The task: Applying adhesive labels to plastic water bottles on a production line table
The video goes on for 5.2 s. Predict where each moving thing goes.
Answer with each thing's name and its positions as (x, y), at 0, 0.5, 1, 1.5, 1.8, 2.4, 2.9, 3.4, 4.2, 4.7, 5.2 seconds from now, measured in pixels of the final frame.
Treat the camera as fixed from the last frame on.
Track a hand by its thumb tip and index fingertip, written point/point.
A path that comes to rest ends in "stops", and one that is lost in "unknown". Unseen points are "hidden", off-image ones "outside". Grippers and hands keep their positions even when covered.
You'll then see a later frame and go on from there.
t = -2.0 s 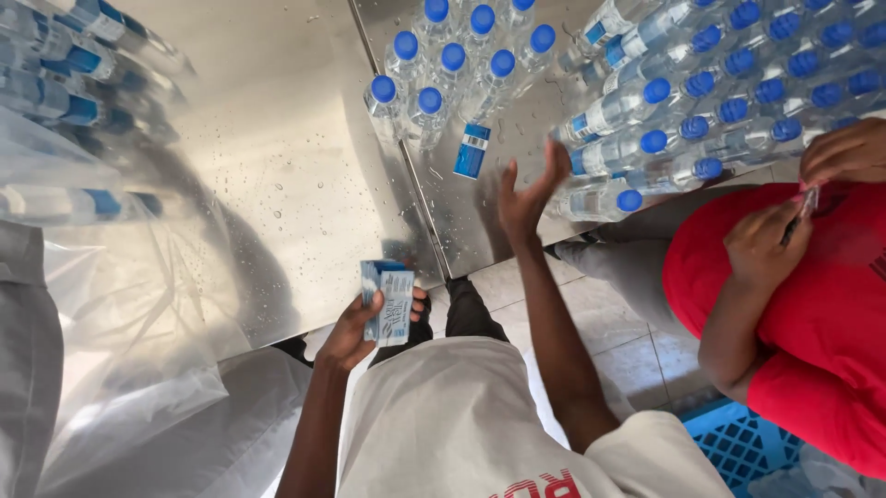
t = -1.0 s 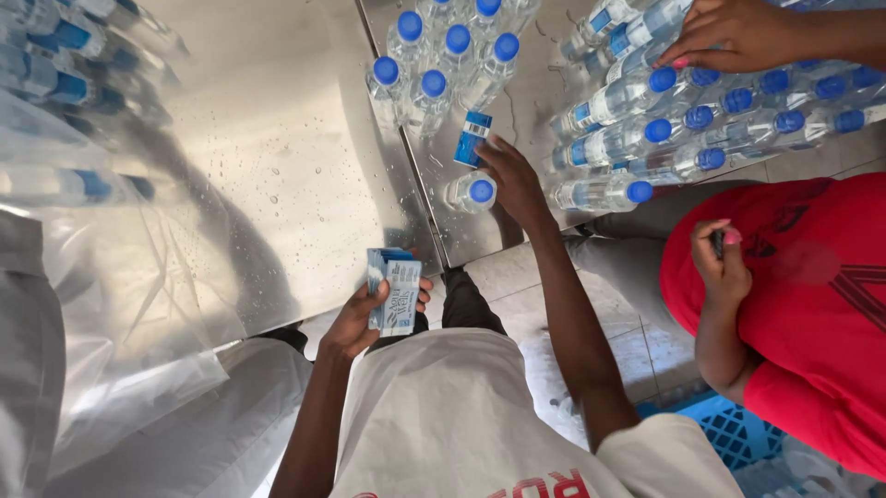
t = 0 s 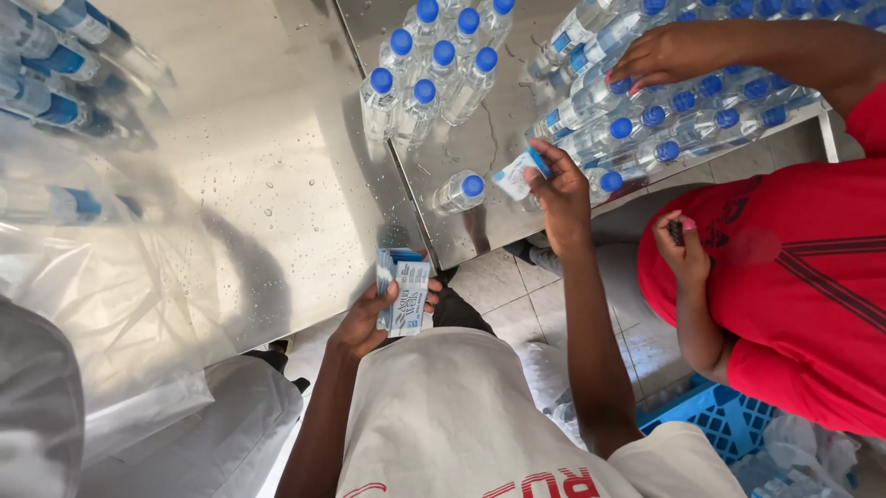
stack of blue and white labels: (403, 292) (395, 294) (385, 290) (384, 292) (381, 295) (385, 293) (385, 281) (417, 263) (416, 270) (403, 273) (395, 278)
clear water bottle with blue cap: (457, 192) (457, 192) (457, 192) (455, 188) (456, 190) (551, 129) (551, 121) stops
clear water bottle with blue cap: (468, 89) (468, 89) (468, 89) (468, 89) (468, 89) (468, 89) (468, 97) (456, 173) stops
blue and white label sleeve: (521, 173) (482, 191) (460, 185) (454, 188) (447, 194) (535, 141) stops
blue and white label sleeve: hidden hidden hidden hidden hidden hidden hidden hidden (445, 233) (470, 177) (454, 175)
left hand: (397, 280)/(431, 271) (389, 286)/(415, 255) (379, 285)/(403, 253) (378, 283)/(402, 255) (375, 286)/(402, 260) (381, 279)/(410, 267) (378, 273)/(406, 257) (416, 251)/(444, 256) (411, 263)/(439, 262) (398, 264)/(426, 259) (390, 267)/(418, 262)
right hand: (527, 165)/(534, 139) (484, 177)/(483, 160) (445, 188)/(456, 158) (442, 203)/(504, 156) (428, 213)/(482, 169) (533, 138)/(589, 135) (441, 112)/(478, 89) (447, 247)/(450, 223) (463, 223)/(455, 213) (497, 167)/(480, 149) (451, 197)/(481, 159)

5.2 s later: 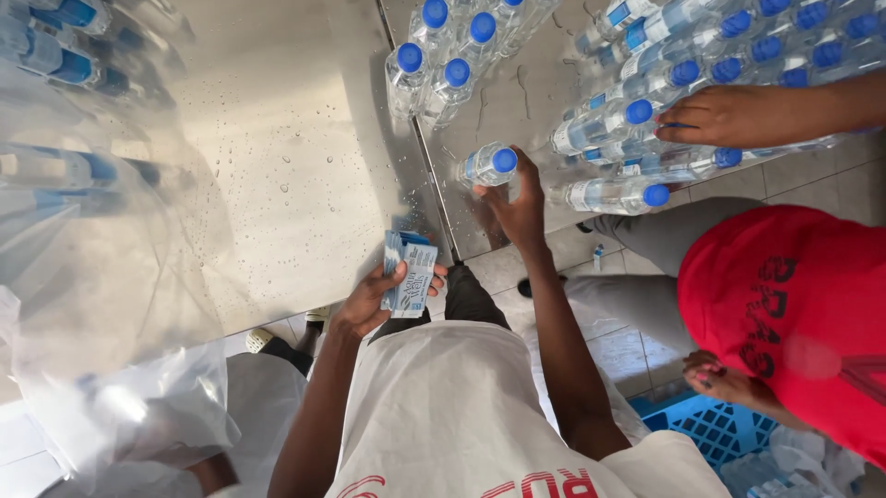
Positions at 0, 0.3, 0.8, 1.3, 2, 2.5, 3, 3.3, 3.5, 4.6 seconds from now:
stack of blue and white labels: (410, 274) (408, 276) (407, 273) (403, 265) (434, 269) (430, 265) (424, 267) (418, 270) (415, 273) (407, 275)
clear water bottle with blue cap: (486, 166) (485, 167) (555, 151) (568, 141) stops
clear water bottle with blue cap: (446, 94) (446, 94) (446, 94) (457, 112) (493, 166) (493, 166) (496, 165) (494, 164) (495, 159) (578, 182)
blue and white label sleeve: (482, 167) (474, 169) (536, 156) (543, 151) stops
blue and white label sleeve: hidden hidden hidden hidden hidden (518, 134) (499, 164) (497, 163) (491, 162) (548, 183)
left hand: (406, 264)/(435, 257) (405, 266)/(433, 254) (403, 263)/(432, 254) (398, 254)/(429, 251) (434, 263)/(459, 260) (424, 258)/(453, 242) (419, 258)/(449, 254) (413, 262)/(442, 259) (409, 262)/(441, 259) (403, 265)/(432, 256)
right hand: (477, 188)/(513, 149) (463, 189)/(502, 156) (522, 152)/(602, 154) (433, 123)/(479, 93) (456, 249)/(457, 220) (534, 146)/(535, 135) (494, 186)/(533, 146) (499, 182)/(526, 144) (495, 182)/(522, 141) (505, 202)/(563, 209)

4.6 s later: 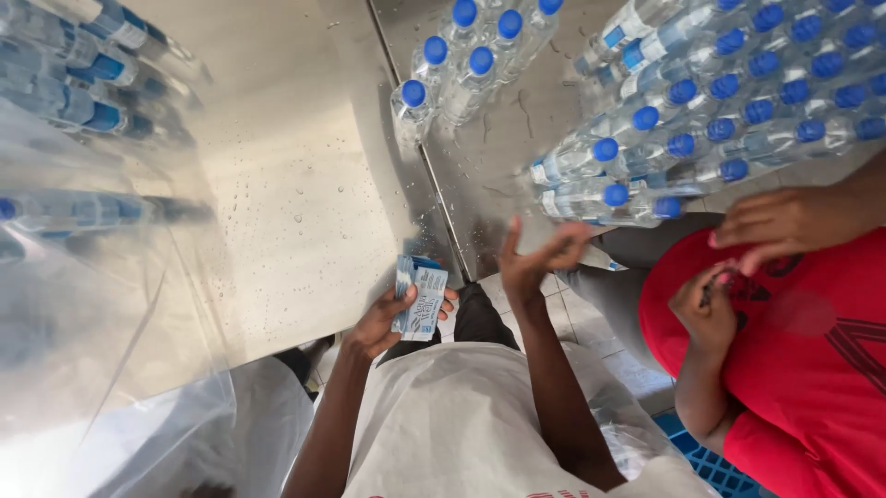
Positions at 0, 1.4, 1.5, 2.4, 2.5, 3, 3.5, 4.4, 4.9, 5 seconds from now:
stack of blue and white labels: (421, 297) (438, 290) (437, 290) (425, 300) (422, 299) (418, 299) (391, 302) (396, 294) (385, 298) (386, 300)
clear water bottle with blue cap: (467, 90) (467, 90) (467, 90) (484, 179) (486, 178) (545, 189) stops
clear water bottle with blue cap: (411, 113) (411, 113) (411, 113) (411, 113) (411, 113) (411, 113) (412, 195) (403, 203) stops
blue and white label sleeve: hidden (490, 208) (505, 182) (477, 183) (477, 182) (528, 192) stops
blue and white label sleeve: hidden hidden hidden hidden hidden hidden hidden (392, 262) (406, 203) (408, 202)
left hand: (416, 287)/(445, 277) (434, 278)/(464, 275) (433, 280)/(463, 278) (422, 289)/(449, 270) (420, 289)/(448, 269) (413, 288)/(442, 270) (385, 290)/(417, 276) (387, 288)/(415, 275) (377, 296)/(401, 279) (377, 296)/(402, 279)
right hand: (514, 221)/(573, 226) (516, 191)/(509, 185) (525, 159)/(517, 149) (463, 206)/(518, 163) (463, 193)/(524, 157) (451, 185)/(493, 160) (398, 213)/(431, 174) (409, 238)/(391, 232) (424, 231)/(415, 186) (410, 235)/(411, 181)

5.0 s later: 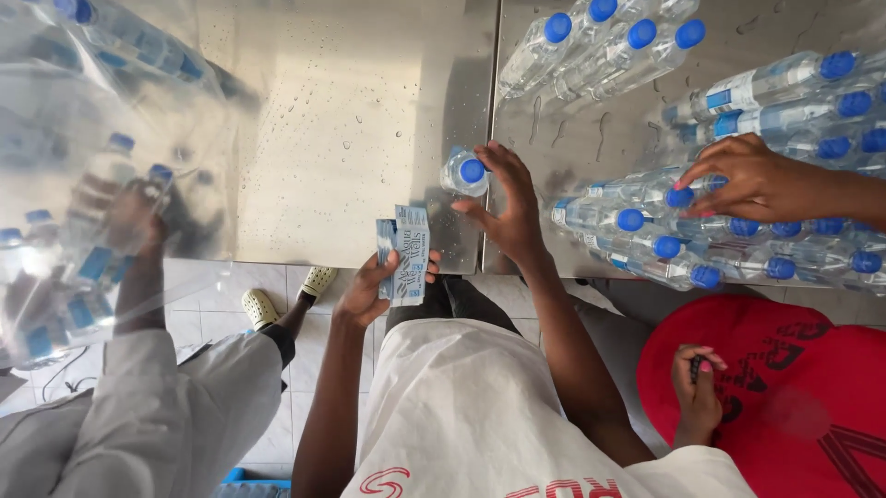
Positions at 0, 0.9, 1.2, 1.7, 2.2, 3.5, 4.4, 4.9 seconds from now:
stack of blue and white labels: (403, 257) (388, 176) (390, 175) (397, 179) (401, 234) (377, 212) (398, 212) (379, 219)
clear water bottle with blue cap: (465, 173) (556, 172) (584, 155) stops
clear water bottle with blue cap: (532, 57) (532, 57) (532, 57) (480, 111) (465, 120) (466, 115) (558, 201) (561, 195)
blue and white label sleeve: (467, 173) (537, 172) (562, 157) stops
blue and white label sleeve: hidden hidden hidden hidden (429, 211) (465, 116) (540, 194) (538, 190)
left hand: (398, 249)/(425, 244) (386, 166)/(416, 168) (389, 165)/(418, 173) (393, 168)/(422, 175) (392, 239)/(426, 246) (373, 203)/(409, 207) (397, 203)/(430, 211) (376, 214)/(415, 203)
right hand: (454, 205)/(478, 154) (532, 164)/(603, 179) (538, 154)/(600, 178) (456, 119)/(509, 102) (422, 219)/(433, 187) (453, 138)/(513, 111) (533, 190)/(599, 223) (594, 51)/(667, 12)

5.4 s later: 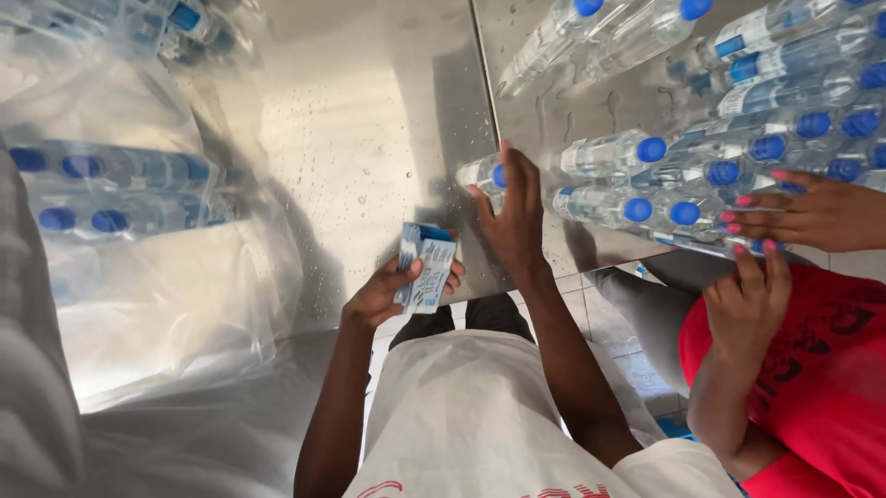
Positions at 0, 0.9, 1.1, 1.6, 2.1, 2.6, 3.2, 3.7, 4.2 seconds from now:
clear water bottle with blue cap: (485, 176) (479, 179) (479, 179) (479, 179) (481, 169) (480, 166) (480, 167) (565, 177) (577, 176)
blue and white label sleeve: hidden (464, 254) (492, 184) (487, 172) (477, 170) (471, 169) (472, 169) (547, 178) hidden
left hand: (420, 262)/(455, 247) (428, 271)/(460, 260) (418, 266)/(456, 252) (407, 263)/(444, 247) (404, 258)/(441, 252) (406, 260)/(439, 253) (410, 263)/(442, 256) (425, 264)/(461, 247) (412, 258)/(450, 224)
right hand: (466, 185)/(504, 145) (484, 236)/(476, 222) (511, 160)/(500, 149) (494, 199)/(511, 148) (466, 190)/(507, 148) (446, 195)/(503, 151) (447, 180)/(529, 145) (552, 172)/(591, 142) (531, 32)/(590, 7)

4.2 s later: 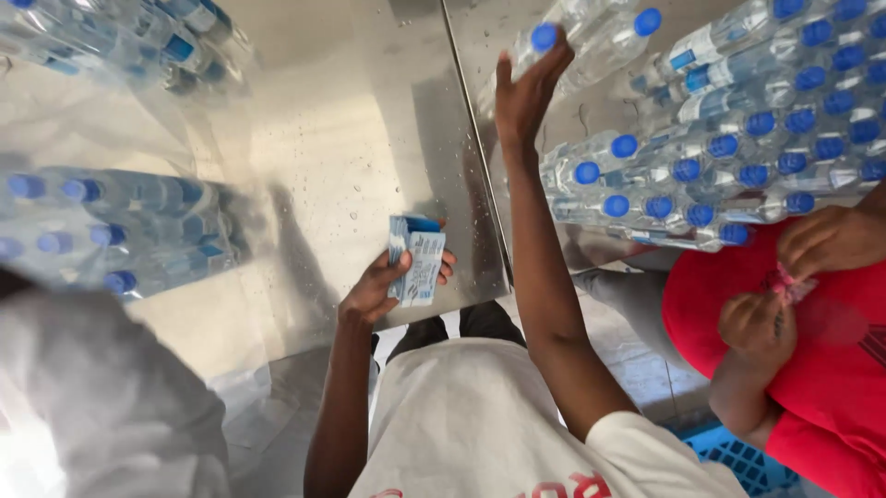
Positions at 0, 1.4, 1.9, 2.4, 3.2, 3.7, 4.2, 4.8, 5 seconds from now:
stack of blue and white labels: (417, 260) (407, 283) (405, 278) (398, 280) (421, 275) (426, 274) (390, 274) (413, 281) (418, 285)
clear water bottle with blue cap: (521, 65) (457, 190) (457, 190) (461, 188) (540, 247) (633, 242) stops
clear water bottle with blue cap: hidden (549, 43) (549, 43) (549, 43) (549, 43) (549, 43) (539, 57) (448, 197) (448, 197)
blue and white label sleeve: hidden (491, 188) (465, 188) (457, 188) (529, 243) (607, 237) stops
left hand: (410, 258)/(443, 227) (401, 277)/(433, 263) (398, 271)/(431, 249) (391, 270)/(424, 260) (418, 265)/(449, 261) (427, 260)/(456, 260) (382, 266)/(415, 243) (408, 277)/(436, 273) (415, 284)/(441, 273)
right hand: (507, 50)/(559, 25) (506, 180)/(503, 164) (499, 195)/(491, 177) (460, 212)/(493, 163) (506, 246)/(546, 238) (508, 217)/(541, 194) (516, 77)/(546, 24) (425, 280)/(425, 233) (430, 284)/(429, 262)

